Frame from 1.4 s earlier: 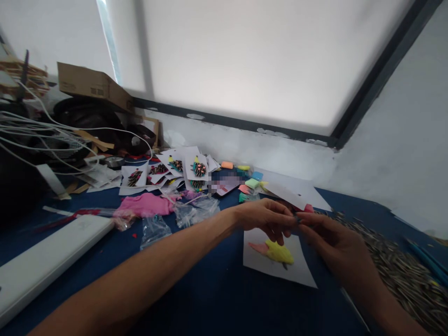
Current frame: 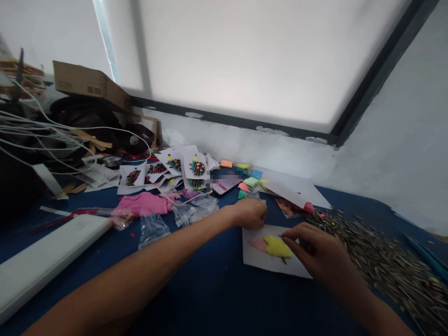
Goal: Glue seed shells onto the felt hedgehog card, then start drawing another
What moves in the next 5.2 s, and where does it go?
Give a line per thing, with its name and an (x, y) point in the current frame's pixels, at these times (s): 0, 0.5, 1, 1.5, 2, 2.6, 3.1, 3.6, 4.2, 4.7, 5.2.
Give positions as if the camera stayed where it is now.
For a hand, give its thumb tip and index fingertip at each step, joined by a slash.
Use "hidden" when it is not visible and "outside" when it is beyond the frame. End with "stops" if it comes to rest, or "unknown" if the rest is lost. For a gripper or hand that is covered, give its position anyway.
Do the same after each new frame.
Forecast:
left hand: (258, 222)/(260, 224) (258, 216)/(265, 216) (267, 218)/(268, 222) (268, 219)/(269, 222) (268, 220)/(268, 222) (269, 219)/(268, 222) (269, 219)/(268, 222) (269, 219)/(268, 222) (269, 220)/(268, 221) (269, 221)/(268, 222) (268, 226)/(269, 222)
right hand: (284, 236)/(282, 244) (282, 250)/(281, 260) (282, 250)/(280, 260) (276, 251)/(278, 261) (277, 253)/(276, 259) (293, 261)/(276, 256) (289, 263)/(273, 255) (284, 257)/(279, 260) (275, 250)/(278, 261) (277, 250)/(279, 260) (277, 253)/(279, 265)

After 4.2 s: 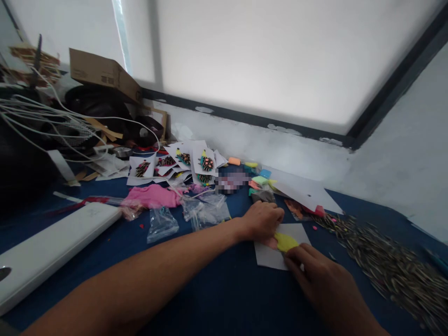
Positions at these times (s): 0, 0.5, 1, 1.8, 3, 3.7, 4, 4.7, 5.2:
white card with yellow hedgehog: (283, 245) (283, 244) (283, 244) (282, 245) (280, 246) (281, 247) (279, 247) (285, 254) (285, 254)
small plastic bag of gray clay: (264, 196) (264, 196) (264, 196) (264, 196) (264, 196) (264, 196) (264, 196) (268, 200) (285, 206)
left hand: (278, 222)/(277, 223) (278, 223)/(277, 223) (276, 228)/(278, 223) (277, 221)/(278, 224) (279, 223)/(278, 225) (279, 223)/(278, 225) (278, 224)/(278, 227) (265, 209)/(269, 196) (274, 210)/(291, 191)
right hand: (288, 253)/(288, 265) (288, 253)/(290, 264) (288, 256)/(289, 269) (298, 248)/(305, 260) (312, 276)/(278, 255) (308, 273)/(278, 255) (307, 262)/(287, 251) (307, 241)/(312, 251) (313, 237)/(305, 233)

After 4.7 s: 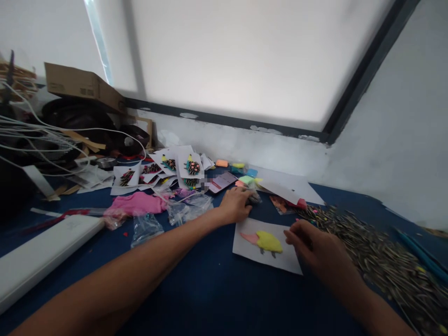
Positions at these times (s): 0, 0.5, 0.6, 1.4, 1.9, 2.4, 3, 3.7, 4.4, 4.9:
small plastic bag of gray clay: (253, 197) (267, 201) (274, 205) (285, 214) (284, 218) (285, 215) (283, 213) (281, 216) (280, 216) (255, 199)
left hand: (250, 206)/(254, 193) (258, 206)/(272, 186) (263, 211)/(281, 194) (289, 223)/(294, 213) (287, 223)/(287, 223) (288, 222)/(283, 223) (292, 221)/(288, 220) (298, 209)/(295, 215) (291, 208)/(283, 210) (254, 198)/(257, 200)
right hand: (285, 231)/(291, 240) (290, 226)/(285, 224) (293, 223)/(288, 221) (297, 217)/(291, 221) (292, 220)/(289, 225) (300, 219)/(300, 219) (292, 223)/(283, 216) (294, 222)/(299, 239) (293, 221)/(293, 240) (291, 238)/(275, 227)

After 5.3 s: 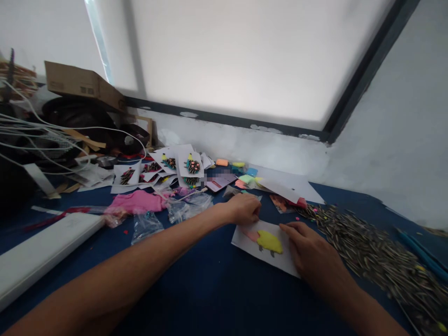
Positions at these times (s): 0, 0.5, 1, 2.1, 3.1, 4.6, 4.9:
white card with yellow hedgehog: (267, 245) (257, 246) (254, 248) (261, 241) stops
small plastic bag of gray clay: (234, 193) (234, 193) (234, 193) (251, 197) (263, 198) (260, 203) (259, 204)
left hand: (254, 218)/(254, 217) (243, 215)/(252, 221) (242, 218)/(247, 224) (238, 201)/(247, 197) (263, 203)/(267, 200) (262, 209)/(263, 206) (264, 209)/(264, 206)
right hand: (294, 237)/(278, 226) (293, 230)/(282, 225) (284, 234)/(278, 237) (298, 229)/(295, 230) (284, 217)/(279, 219) (244, 312)/(242, 326) (264, 220)/(264, 227)

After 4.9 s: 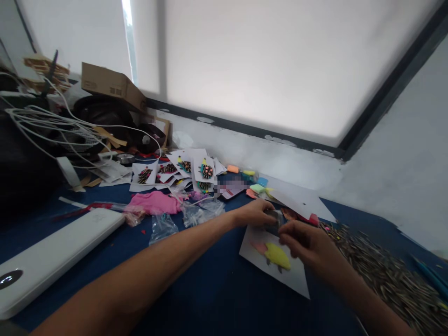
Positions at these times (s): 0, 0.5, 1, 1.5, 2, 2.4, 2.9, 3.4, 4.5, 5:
small plastic bag of gray clay: (277, 220) (281, 220) (281, 218) (281, 219) (263, 209) (246, 201) stops
left hand: (276, 224)/(277, 221) (282, 227)/(285, 227) (287, 224)/(282, 223) (290, 229)/(286, 224) (261, 210)/(265, 206) (305, 224)/(307, 221) (295, 209)/(293, 211) (298, 214)/(289, 215) (303, 214)/(291, 220) (304, 207)/(301, 236)
right hand: (279, 237)/(278, 243) (288, 224)/(287, 228) (287, 227)/(283, 226) (289, 230)/(287, 232) (292, 217)/(290, 218) (295, 220)/(291, 222) (296, 217)/(291, 214) (299, 212)/(296, 225) (296, 215)/(296, 226) (287, 220)/(289, 217)

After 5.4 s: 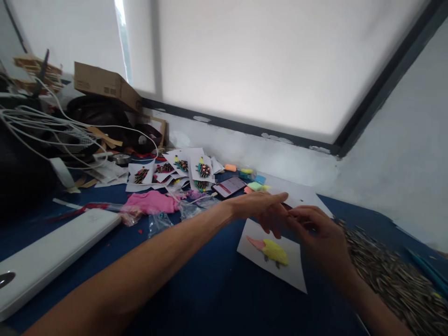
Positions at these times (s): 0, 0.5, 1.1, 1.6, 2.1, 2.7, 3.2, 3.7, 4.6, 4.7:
tiny gray clay ball: (288, 214) (273, 237) (264, 242) (262, 243) hidden hidden (263, 243) (263, 243) (269, 244) (269, 244)
left hand: (292, 194)/(293, 229) (258, 228)/(262, 229) stops
right hand: (287, 218)/(287, 216) (273, 238)/(270, 243) (265, 239)/(263, 247) (261, 240)/(262, 249) (266, 244)/(263, 248) (272, 246)/(260, 245) (283, 245)/(265, 242) (289, 235)/(274, 227) (282, 255)/(270, 251) (283, 255)/(271, 252)

